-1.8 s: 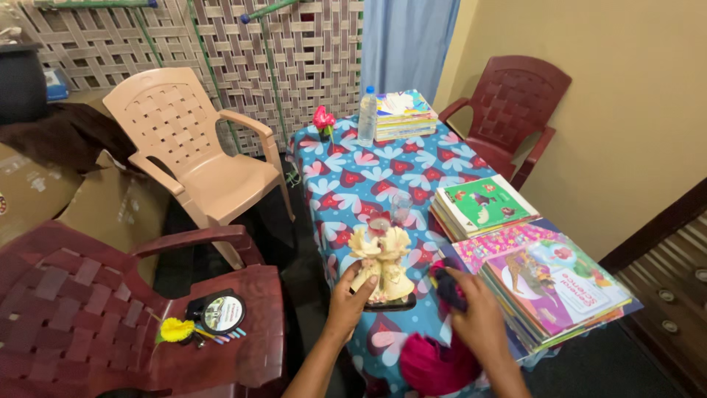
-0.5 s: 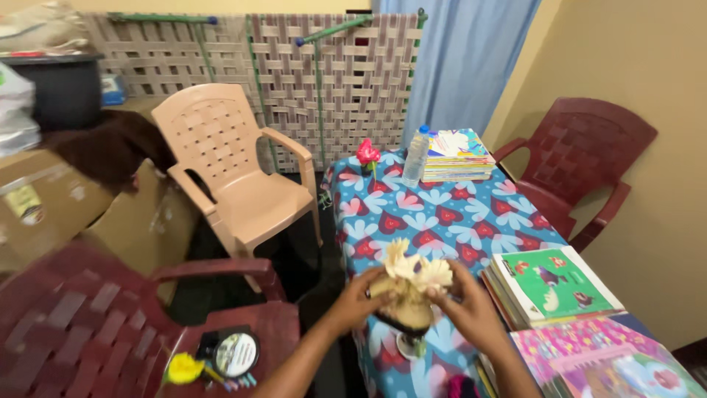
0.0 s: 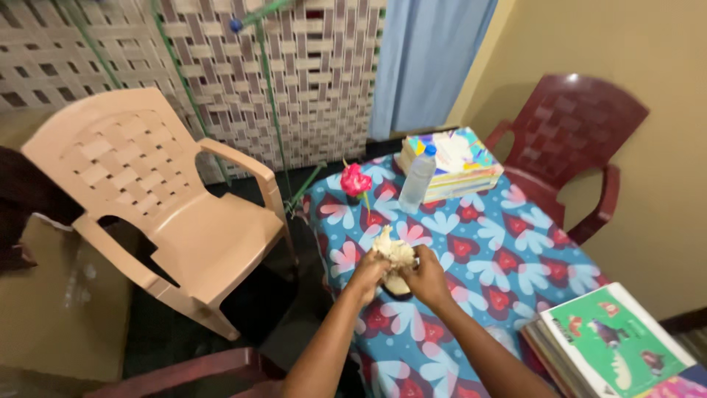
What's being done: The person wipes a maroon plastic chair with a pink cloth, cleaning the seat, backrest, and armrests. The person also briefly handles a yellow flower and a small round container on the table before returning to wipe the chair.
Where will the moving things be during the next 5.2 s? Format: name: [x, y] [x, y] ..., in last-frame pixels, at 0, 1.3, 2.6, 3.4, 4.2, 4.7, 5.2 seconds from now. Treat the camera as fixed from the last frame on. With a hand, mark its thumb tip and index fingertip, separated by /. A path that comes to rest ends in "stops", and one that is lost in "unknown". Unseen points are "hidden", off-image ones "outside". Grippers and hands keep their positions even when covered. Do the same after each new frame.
cream angel figurine: [394, 263] [381, 243] stops
left hand: [390, 263]/[391, 248] [356, 361]/[351, 343] outside outside outside outside outside
right hand: [399, 266]/[412, 250] [375, 321]/[378, 308] outside outside outside outside outside

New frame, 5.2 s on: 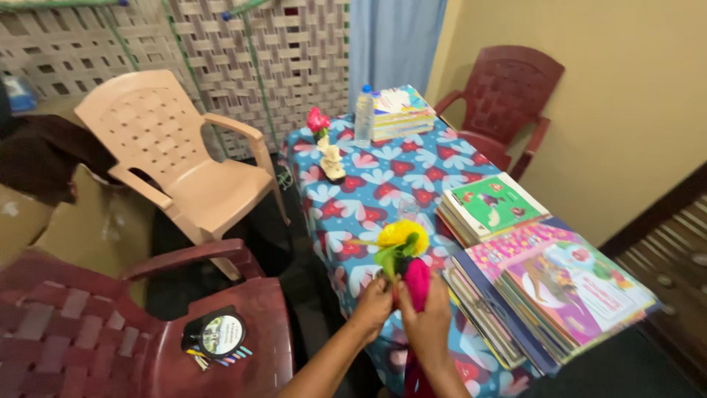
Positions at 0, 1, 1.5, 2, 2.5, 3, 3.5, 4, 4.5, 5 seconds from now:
pink cloth: [416, 290] [437, 319] [448, 313] stops
yellow flower in small black pot: [400, 245] [388, 259] [341, 238] [339, 204] [332, 190] [342, 188] [349, 190] stops
round black stand mirror with picture: [221, 335] [221, 335] [221, 335] [221, 335] [221, 335] [221, 335] [221, 335] [221, 335] [221, 335] [242, 332]
left hand: [403, 276]/[408, 274] [405, 280]/[400, 259] [352, 250]/[352, 241] [351, 234]/[347, 225] [351, 219]/[348, 213] [357, 218]/[354, 214] [326, 279]/[317, 275] [275, 375]/[275, 364] [216, 361]/[211, 361] [215, 351]/[217, 359]
right hand: [406, 282]/[424, 268] [438, 272]/[462, 261] [371, 272]/[375, 250] [340, 270]/[350, 251] [332, 254]/[356, 236] [339, 245]/[351, 233] [335, 275]/[337, 268] [263, 355]/[263, 348] [246, 379]/[244, 377] [258, 344]/[274, 326]

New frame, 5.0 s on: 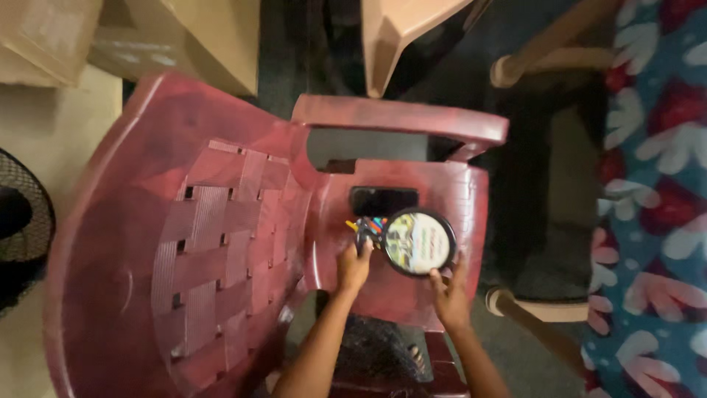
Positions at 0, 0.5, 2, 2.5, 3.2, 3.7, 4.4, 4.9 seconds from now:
round black stand mirror with picture: [418, 243] outside outside outside outside outside outside outside
left hand: [371, 239]/[367, 244] [554, 388]/[555, 331] outside outside outside outside outside outside
right hand: [435, 273]/[458, 254] outside outside outside outside outside outside outside

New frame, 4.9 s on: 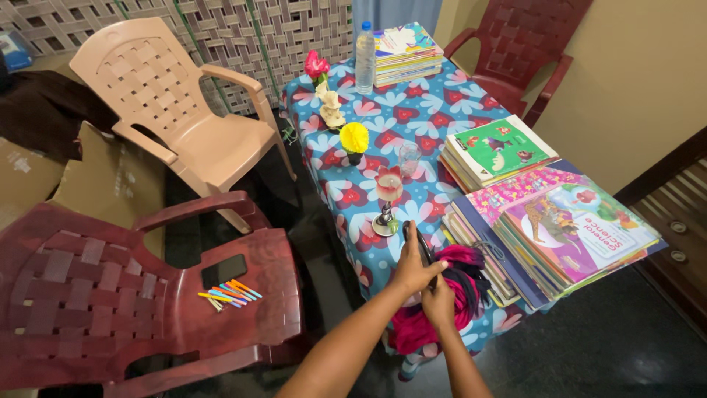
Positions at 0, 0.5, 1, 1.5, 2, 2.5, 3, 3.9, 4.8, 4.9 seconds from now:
round black stand mirror with picture: [422, 254] [419, 253] [400, 234] stops
orange pen: [245, 289] [245, 289] [245, 289] [245, 289] [257, 289] [261, 212] [413, 92] [415, 154] [405, 158] [405, 158]
left hand: [445, 265]/[407, 221] [443, 271]/[401, 228] [304, 304]/[295, 298] [258, 311]/[256, 311] [268, 295]/[263, 300] [271, 224]/[275, 219] [406, 115]/[410, 107] [414, 162]/[414, 163] [292, 234]/[293, 231] [285, 257]/[285, 260]
right hand: [425, 283]/[430, 268] [447, 300]/[448, 279] [341, 304]/[336, 306] [275, 299]/[273, 292] [274, 309]/[277, 304] [277, 236]/[277, 218] [409, 99]/[415, 71] [415, 156]/[414, 150] [255, 198]/[255, 196] [238, 224]/[239, 218]

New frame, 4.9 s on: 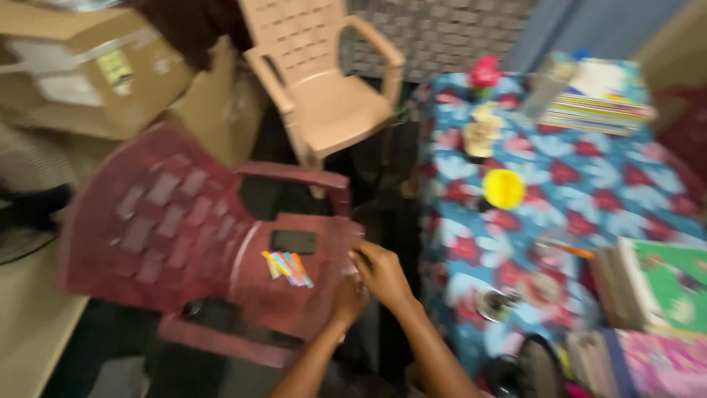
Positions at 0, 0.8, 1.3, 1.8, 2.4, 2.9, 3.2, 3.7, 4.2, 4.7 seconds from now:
orange pen: [300, 268] [316, 274] [319, 262] [496, 222] [631, 208] [563, 220] [568, 227] [577, 241] stops
left hand: [369, 279]/[366, 280] [322, 291]/[324, 288] [323, 270]/[331, 270] [493, 240]/[500, 235] [620, 211]/[627, 199] [559, 224]/[557, 212] [551, 198]/[554, 191] [372, 188]/[377, 185] [312, 284]/[316, 283] [323, 284]/[324, 287]
right hand: [351, 253]/[354, 245] [327, 290]/[328, 280] [329, 287]/[330, 281] [494, 229]/[497, 210] [630, 216]/[634, 204] [563, 229]/[560, 220] [577, 204]/[578, 192] [377, 162]/[376, 157] [322, 282]/[323, 281] [327, 294]/[332, 294]

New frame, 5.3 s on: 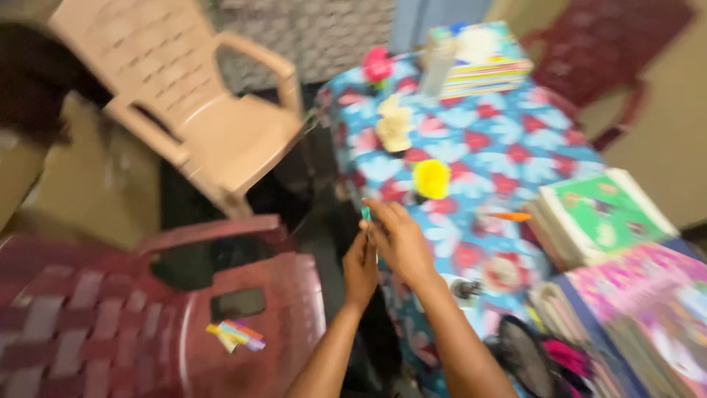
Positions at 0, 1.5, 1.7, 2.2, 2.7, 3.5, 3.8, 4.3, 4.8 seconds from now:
lavender pen: [232, 328] [232, 328] [232, 328] [232, 328] [270, 335] [271, 340] [280, 310] [477, 192] [505, 177]
left hand: [375, 239]/[376, 231] [460, 175]/[462, 164] [376, 204]/[379, 198] [283, 349]/[290, 350] [288, 347]/[290, 342] [290, 347]/[288, 349] [299, 323]/[298, 316] [461, 200]/[460, 183] [499, 183]/[493, 174]
right hand: [372, 227]/[371, 204] [498, 157]/[493, 147] [396, 178]/[390, 164] [273, 338]/[267, 332] [286, 345]/[282, 338] [306, 357]/[307, 354] [306, 325]/[304, 318] [482, 201]/[476, 186] [505, 183]/[502, 175]

